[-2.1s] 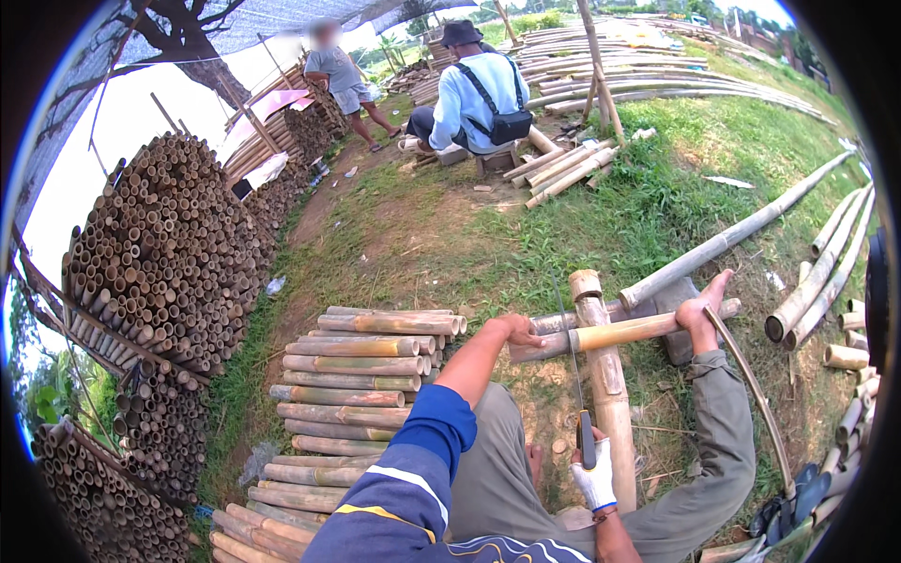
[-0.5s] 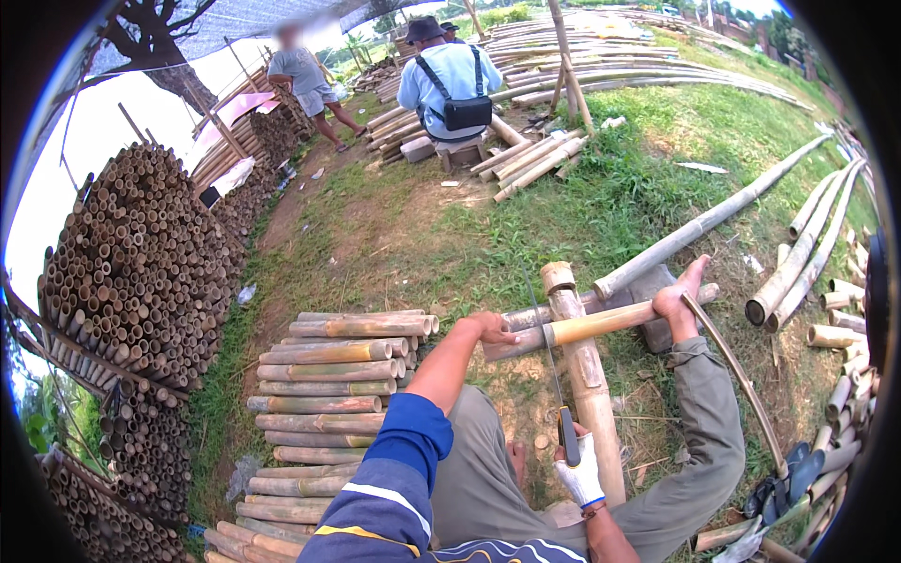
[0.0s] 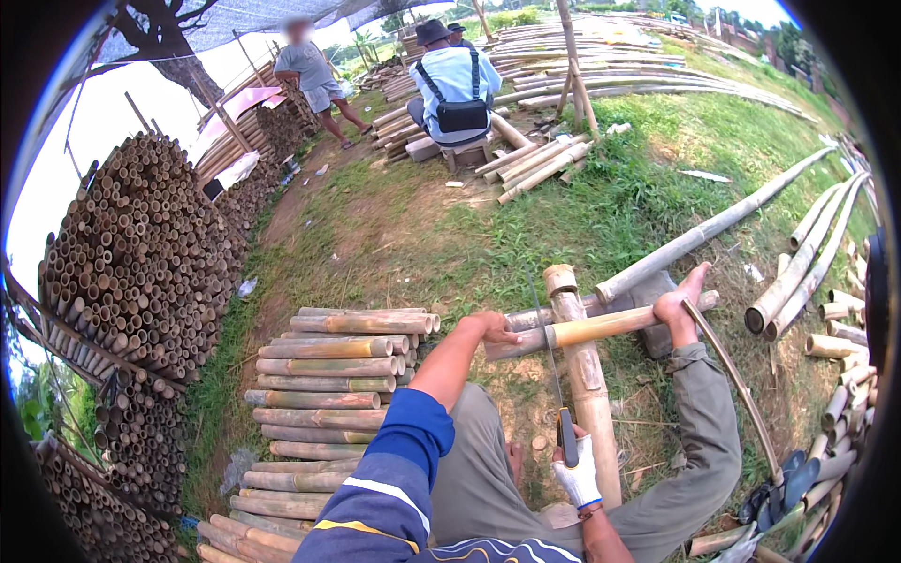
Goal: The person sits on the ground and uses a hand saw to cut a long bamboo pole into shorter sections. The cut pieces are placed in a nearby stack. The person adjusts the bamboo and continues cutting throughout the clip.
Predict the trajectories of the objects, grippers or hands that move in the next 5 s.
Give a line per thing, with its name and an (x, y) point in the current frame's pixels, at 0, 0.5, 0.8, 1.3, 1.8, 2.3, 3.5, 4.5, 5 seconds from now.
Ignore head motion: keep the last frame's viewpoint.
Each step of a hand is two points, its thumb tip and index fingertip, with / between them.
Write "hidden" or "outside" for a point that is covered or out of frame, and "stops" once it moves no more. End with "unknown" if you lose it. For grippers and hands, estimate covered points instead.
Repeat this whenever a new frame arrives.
hand saw with yellow and black handle: (558, 386) (558, 386) (559, 386) (559, 376) (564, 380) (564, 401) (560, 396) (526, 347) (523, 361)
short grey bamboo offcut: hidden hidden hidden hidden hidden hidden hidden (546, 338) (561, 351)
left hand: (523, 343)/(504, 334) (525, 345)/(506, 334) (526, 353)/(514, 331) (538, 358)/(528, 335) (540, 355)/(538, 336) (534, 352)/(534, 338) (547, 353)/(547, 336) (578, 313)/(557, 291) (584, 323)/(566, 313)
right hand: (559, 451)/(572, 426) (558, 452)/(572, 426) (558, 453)/(571, 427) (566, 446)/(577, 420) (580, 464)/(592, 436) (583, 482)/(595, 454) (586, 471)/(598, 438) (547, 429)/(552, 399) (574, 398)/(574, 386)

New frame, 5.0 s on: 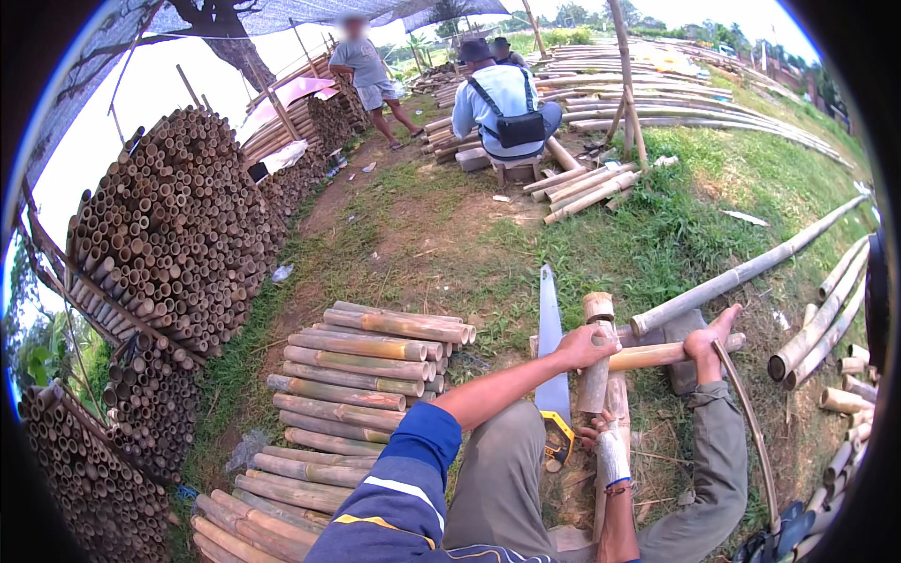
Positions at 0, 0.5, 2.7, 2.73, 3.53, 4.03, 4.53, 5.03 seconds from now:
short grey bamboo offcut: (594, 377) (603, 383) (637, 437) (640, 434) hidden hidden hidden hidden
left hand: (621, 352)/(603, 340) (622, 352)/(612, 345) (605, 373)/(605, 347) (605, 371)/(606, 343) (597, 386)/(604, 352) (592, 383)/(594, 354) (596, 375)/(595, 355) (601, 377)/(598, 356)
right hand: (599, 424)/(600, 412) (622, 419)/(612, 400) (661, 432)/(673, 416) (655, 434)/(666, 418) (644, 466)/(651, 452) (647, 478)/(656, 465) (676, 435)/(686, 420) (711, 435)/(728, 422)

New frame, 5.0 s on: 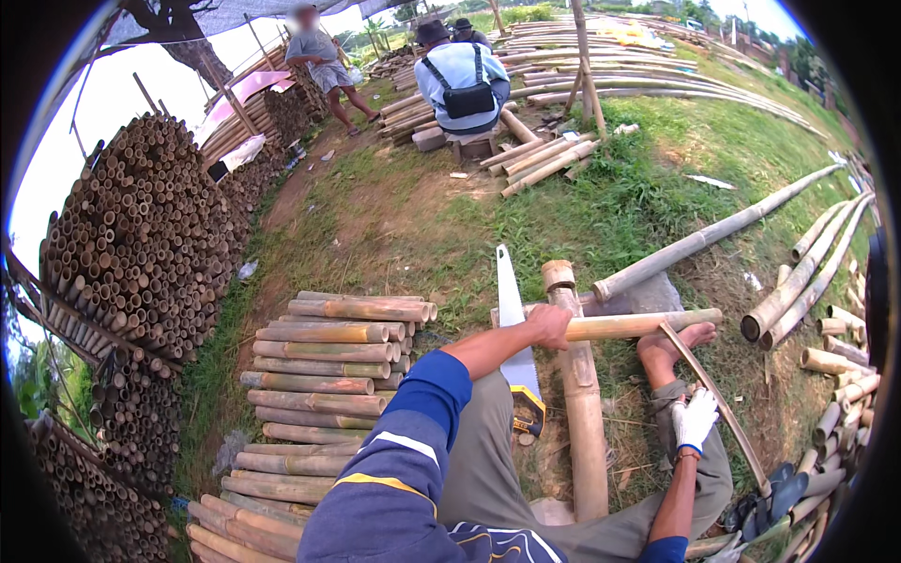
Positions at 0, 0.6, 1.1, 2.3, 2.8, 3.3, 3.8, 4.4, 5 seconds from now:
yellowish bamboo section: (633, 324) (622, 317) (566, 300) (318, 422) (320, 426) (314, 425) stops
thin split bamboo strip: (718, 400) (708, 403) (701, 383) (703, 381) (698, 386) (707, 395) (707, 407) (709, 408) (712, 413)
left hand: (564, 346)/(560, 325) (557, 338)/(551, 320) (496, 352)/(489, 330) (387, 425)/(353, 434) (390, 437)/(355, 421) (389, 434)/(360, 421) (385, 442)/(356, 424) (384, 436)/(357, 423) (378, 433)/(352, 420)
right hand: (685, 399)/(702, 385) (684, 398)/(700, 390) (694, 390)/(707, 388) (696, 390)/(709, 387) (691, 394)/(705, 393) (693, 398)/(698, 387) (681, 400)/(688, 389) stops

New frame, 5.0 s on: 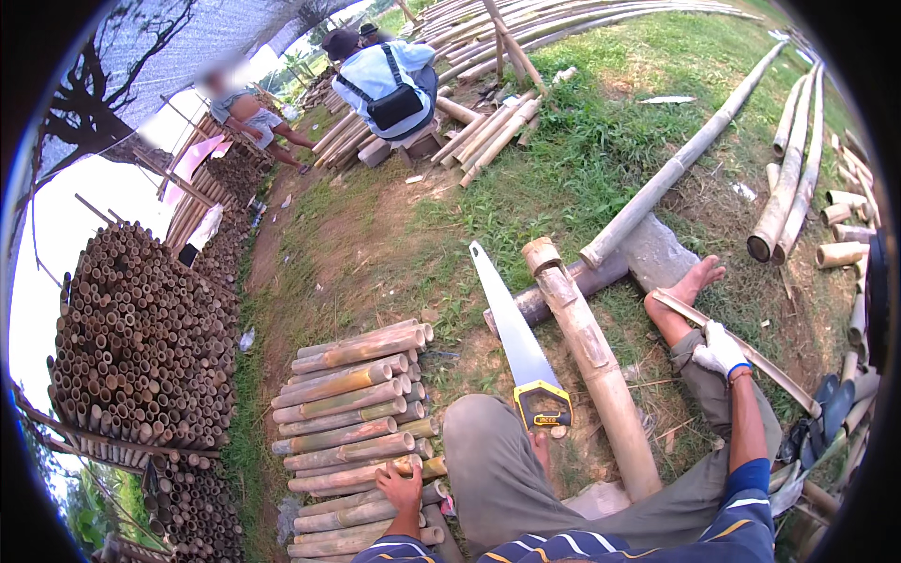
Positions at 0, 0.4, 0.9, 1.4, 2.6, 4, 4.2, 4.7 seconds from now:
yellowish bamboo section: (352, 477) hidden hidden hidden hidden (360, 478) (353, 485) (383, 472)
thin split bamboo strip: (739, 349) (751, 352) (752, 355) (750, 352) (747, 352) (741, 356) (720, 370) (730, 365)
left hand: (415, 469)/(386, 465) (462, 452)/(444, 444) (530, 441)/(526, 434) (535, 437)/(522, 431) (414, 463)/(390, 467) (416, 466)/(390, 464) (416, 468)/(390, 465) (408, 459)/(383, 457)
right hand: (697, 346)/(704, 332) (686, 353)/(697, 332) (682, 351)/(694, 331) (684, 349)/(696, 332) (703, 331)/(717, 316) (756, 379)/(760, 352) (746, 396)/(750, 371) (730, 395)/(734, 381)

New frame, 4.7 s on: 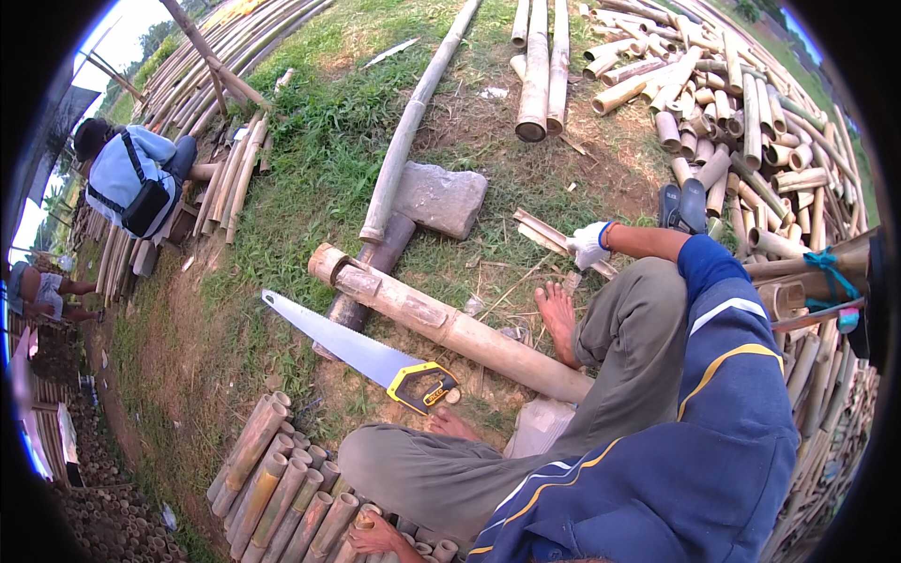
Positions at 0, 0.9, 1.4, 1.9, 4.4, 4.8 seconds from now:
yellowish bamboo section: (355, 535) hidden hidden hidden outside outside
long mottled bamboo pole: (521, 21) (521, 21) (536, 18) (512, 12) (451, 157) (451, 157)
left hand: (361, 509)/(342, 524) (502, 86)/(502, 80) (522, 46)/(517, 59) (504, 40)/(503, 53) (352, 356)/(353, 354) (339, 331)/(346, 339)
right hand: (583, 265)/(579, 251) (578, 125)/(579, 120) stops

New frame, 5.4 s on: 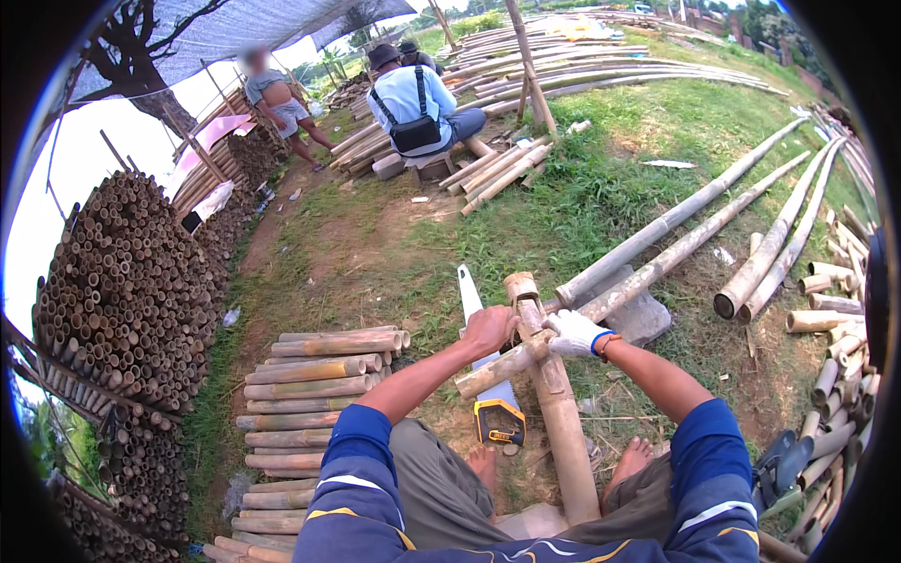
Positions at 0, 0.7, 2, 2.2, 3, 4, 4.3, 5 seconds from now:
long mottled bamboo pole: (650, 272) (633, 279) (632, 281) (633, 281) (627, 288) (620, 292) (623, 291) (595, 302)
left hand: (518, 320)/(502, 325) (525, 326)/(509, 331) (507, 387)/(490, 366) (507, 388)/(489, 364) (510, 387)/(492, 367) (509, 392)/(494, 371) (506, 388)/(493, 367) (467, 401)/(462, 387)
right hand: (545, 340)/(542, 325) (511, 353)/(515, 341) (515, 346)/(506, 335) (513, 345)/(503, 335) (595, 265)/(593, 249) unknown

